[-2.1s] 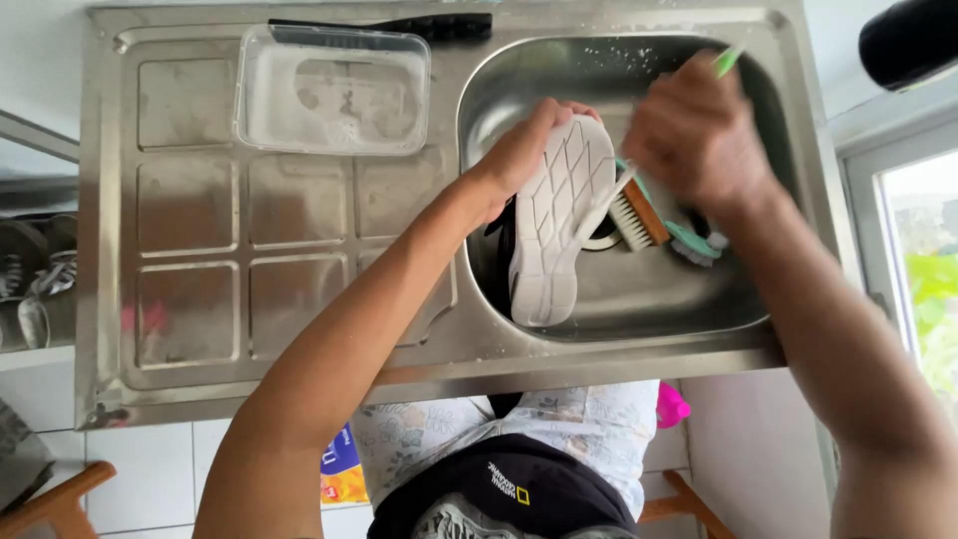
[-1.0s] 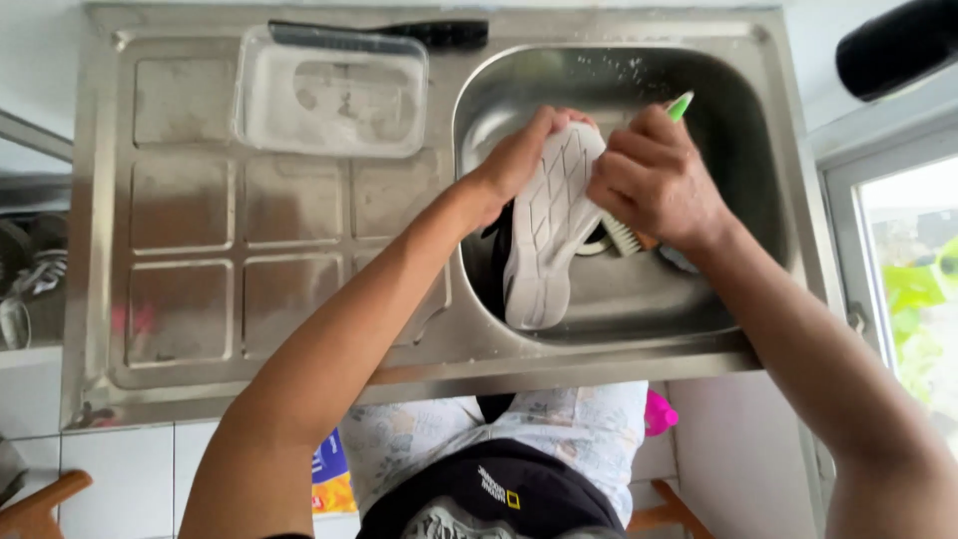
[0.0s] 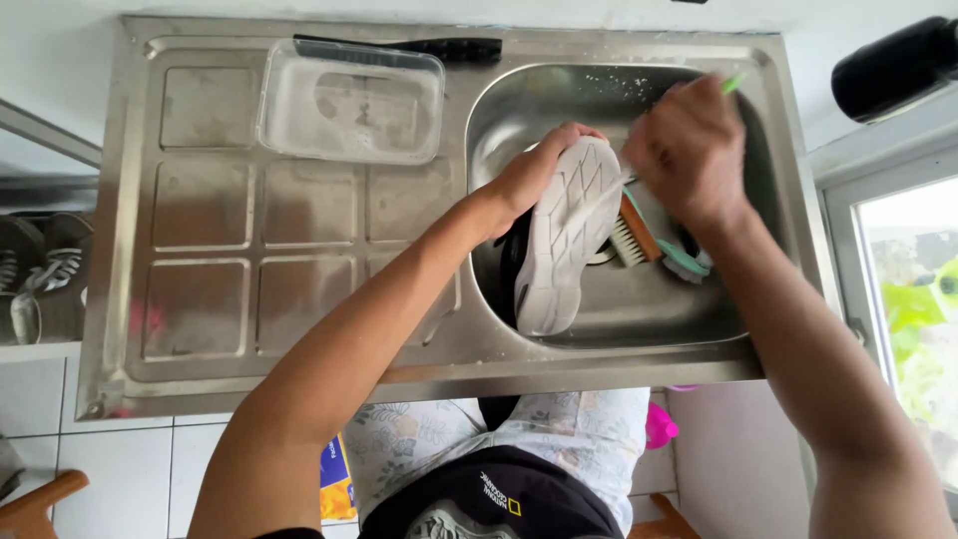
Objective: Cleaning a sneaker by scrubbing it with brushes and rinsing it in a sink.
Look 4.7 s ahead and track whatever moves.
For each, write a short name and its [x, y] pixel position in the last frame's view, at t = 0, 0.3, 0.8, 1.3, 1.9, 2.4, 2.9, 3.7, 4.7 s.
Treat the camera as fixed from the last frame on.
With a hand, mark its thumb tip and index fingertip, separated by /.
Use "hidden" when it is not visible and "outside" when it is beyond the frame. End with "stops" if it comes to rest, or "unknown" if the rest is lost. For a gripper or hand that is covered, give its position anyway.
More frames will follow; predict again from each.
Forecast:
white and green toothbrush: [654, 154] [655, 150] [655, 154] [653, 156] [699, 110] [696, 109] [688, 140] [716, 113] [702, 124]
left hand: [572, 128]/[604, 151] [578, 124]/[607, 149] [585, 124]/[610, 149] [588, 127]/[619, 148] [595, 129]/[630, 153] [595, 135]/[629, 154] [584, 135]/[618, 149] [591, 139]/[621, 159] [591, 136]/[623, 158]
right hand: [656, 117]/[667, 156] [652, 115]/[672, 156] [646, 122]/[656, 156] [651, 122]/[661, 152] [714, 73]/[729, 108] [710, 78]/[725, 108] [691, 105]/[701, 139] [736, 93]/[739, 109] [715, 95]/[733, 125]

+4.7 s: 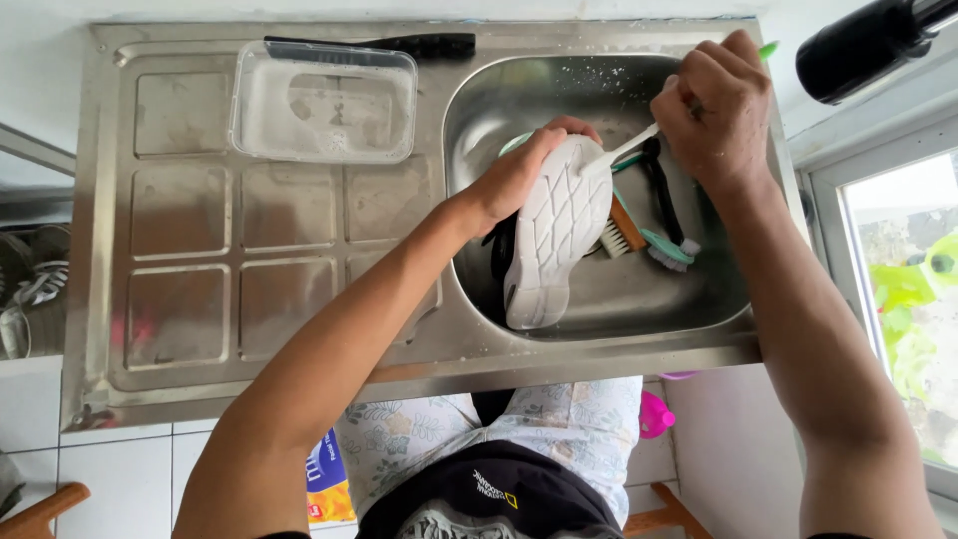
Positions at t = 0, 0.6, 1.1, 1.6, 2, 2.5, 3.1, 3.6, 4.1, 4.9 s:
black sneaker with white sole: [555, 229] [559, 230] [556, 230] [549, 229] [535, 226] [533, 225] [544, 207] [575, 133] [605, 229] [571, 234]
white and green toothbrush: [675, 112] [683, 96] [657, 122] [636, 135] [605, 182] [632, 184] [644, 157] [700, 80] [627, 132] [638, 153]
left hand: [562, 129]/[597, 150] [566, 135]/[601, 140] [564, 124]/[599, 142] [555, 122]/[593, 145] [539, 127]/[577, 141] [522, 114]/[558, 143] [509, 111]/[537, 119] [476, 97]/[486, 98] [586, 181]/[580, 183] [549, 141]/[582, 156]
right hand: [687, 83]/[705, 113] [706, 78]/[710, 95] [662, 90]/[681, 125] [632, 107]/[645, 140] [577, 169]/[597, 197] [628, 163]/[636, 187] [652, 115]/[637, 157] [663, 114]/[653, 123] [605, 170]/[611, 123] [649, 131]/[613, 128]

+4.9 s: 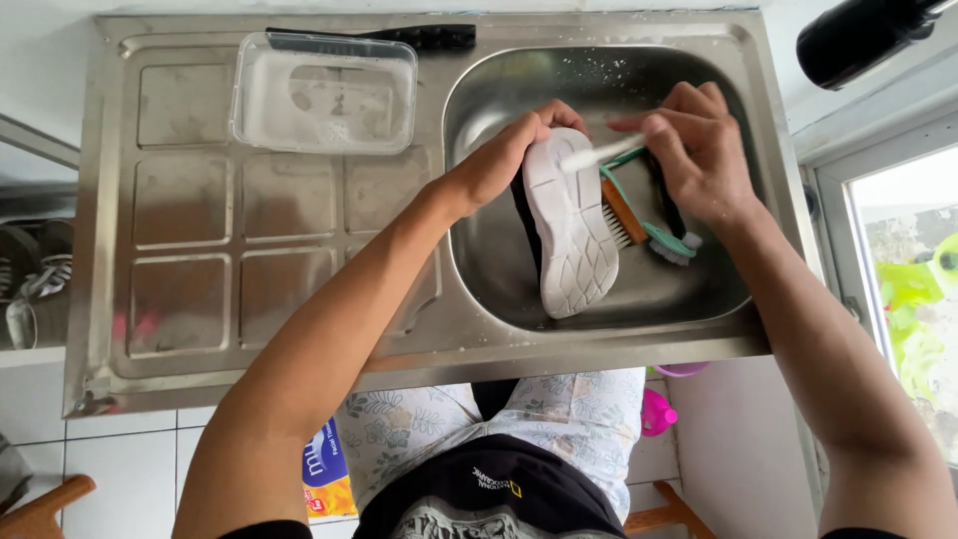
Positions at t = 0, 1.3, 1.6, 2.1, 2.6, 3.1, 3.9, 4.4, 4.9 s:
white and green toothbrush: [636, 142] [623, 161] [626, 158] [642, 153] [657, 135] [665, 130] [648, 158] [651, 126] [652, 120]
left hand: [546, 129]/[580, 146] [563, 124]/[601, 152] [550, 105]/[590, 156] [554, 103]/[594, 153] [553, 98]/[589, 159] [553, 100]/[593, 158] [546, 90]/[585, 150] [545, 84]/[586, 161] [546, 88]/[584, 160]
right hand: [646, 119]/[612, 118] [615, 141]/[649, 168] [620, 136]/[644, 163] [642, 132]/[661, 163] [655, 112]/[672, 140] [669, 109]/[685, 133] [635, 151]/[658, 160] [658, 99]/[660, 133] [661, 93]/[665, 119]

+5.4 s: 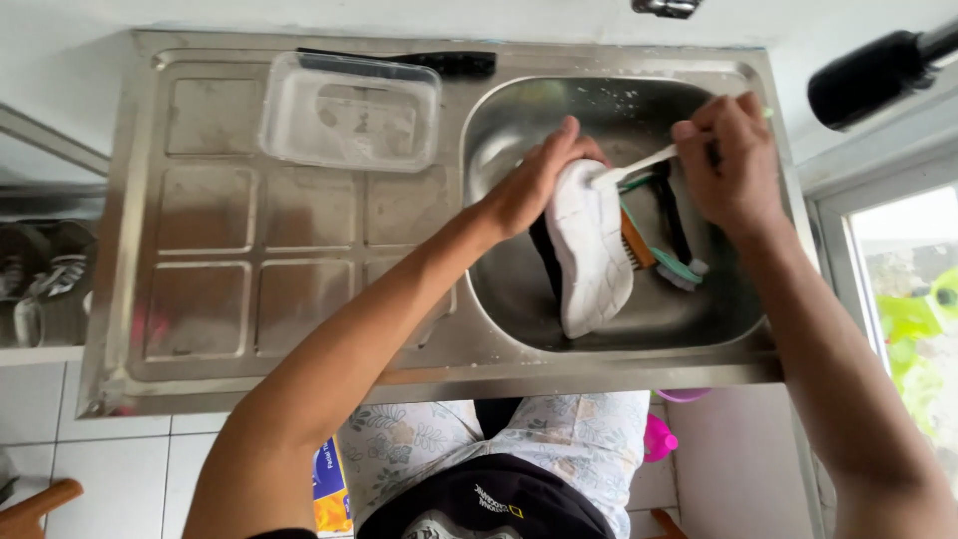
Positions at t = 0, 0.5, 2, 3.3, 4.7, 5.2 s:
white and green toothbrush: [678, 148] [658, 161] [640, 191] [677, 180] [666, 186] [671, 174]
left hand: [573, 127]/[612, 184] [578, 123]/[615, 178] [576, 117]/[613, 160] [578, 159]/[587, 190] [580, 161]/[600, 178] [571, 158]/[594, 194]
right hand: [683, 129]/[696, 135] [663, 142]/[672, 165] [621, 177]/[645, 201] [680, 143]/[703, 191] [653, 176]/[681, 195] [658, 170]/[685, 175]

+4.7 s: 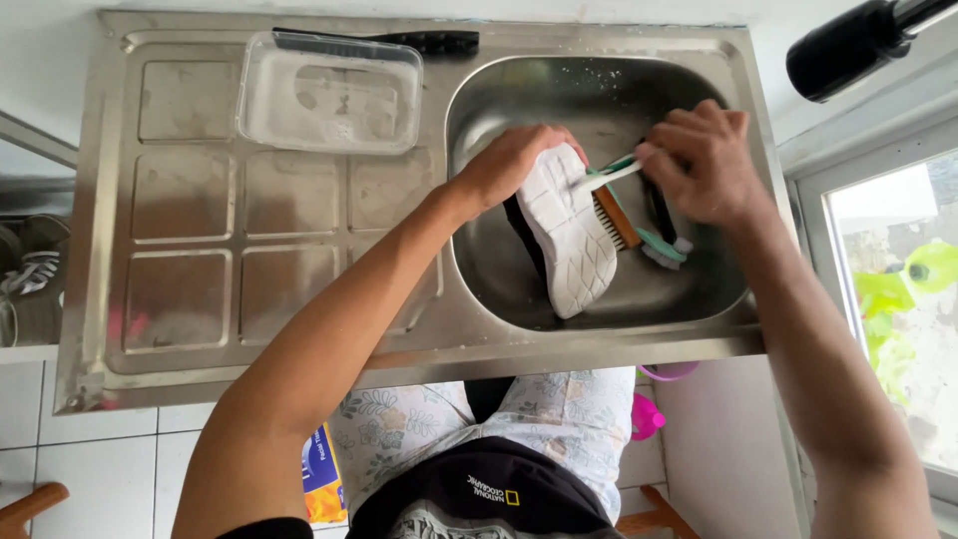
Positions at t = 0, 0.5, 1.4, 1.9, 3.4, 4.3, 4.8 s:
white and green toothbrush: [651, 160] [656, 149] [649, 170] [654, 152] [662, 159] [645, 128] [655, 149]
left hand: [565, 135]/[585, 153] [556, 132]/[579, 170] [538, 96]/[587, 164] [546, 96]/[594, 169] [552, 91]/[589, 170] [554, 98]/[588, 157] [558, 107]/[592, 183]
right hand: [638, 150]/[666, 169] [643, 144]/[670, 149] [628, 170]/[658, 157] [642, 148]/[670, 142] [650, 148]/[680, 155] [645, 103]/[664, 137] [644, 130]/[676, 152]

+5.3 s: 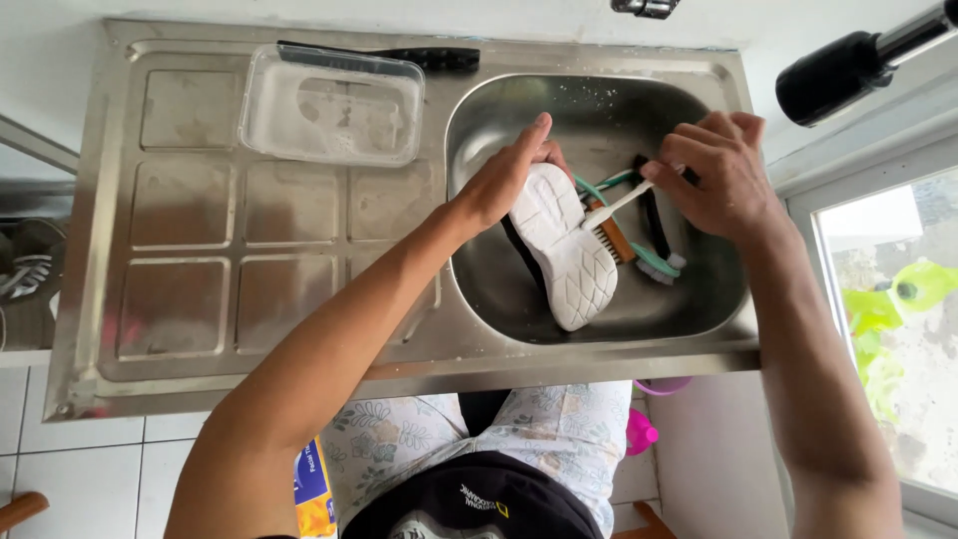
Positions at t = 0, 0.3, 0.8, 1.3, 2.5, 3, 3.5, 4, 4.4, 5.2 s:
white and green toothbrush: [657, 180] [656, 180] [656, 190] [663, 195] [625, 236] [625, 236] [618, 224] [621, 215] [638, 199] [645, 188]
left hand: [548, 117]/[571, 188] [552, 119]/[572, 183] [565, 122]/[573, 182] [569, 128]/[576, 182] [568, 125]/[574, 181] [567, 120]/[579, 177] [562, 119]/[576, 181] [561, 124]/[579, 182] [569, 127]/[579, 183] [582, 138]/[575, 185]
right hand: [644, 169]/[677, 178] [646, 170]/[676, 177] [641, 180]/[667, 187] [650, 185]/[681, 196] [607, 233]/[633, 227] [607, 234]/[634, 233] [601, 225]/[624, 219] [615, 206]/[633, 219] [631, 185]/[652, 195] [638, 181]/[654, 192]

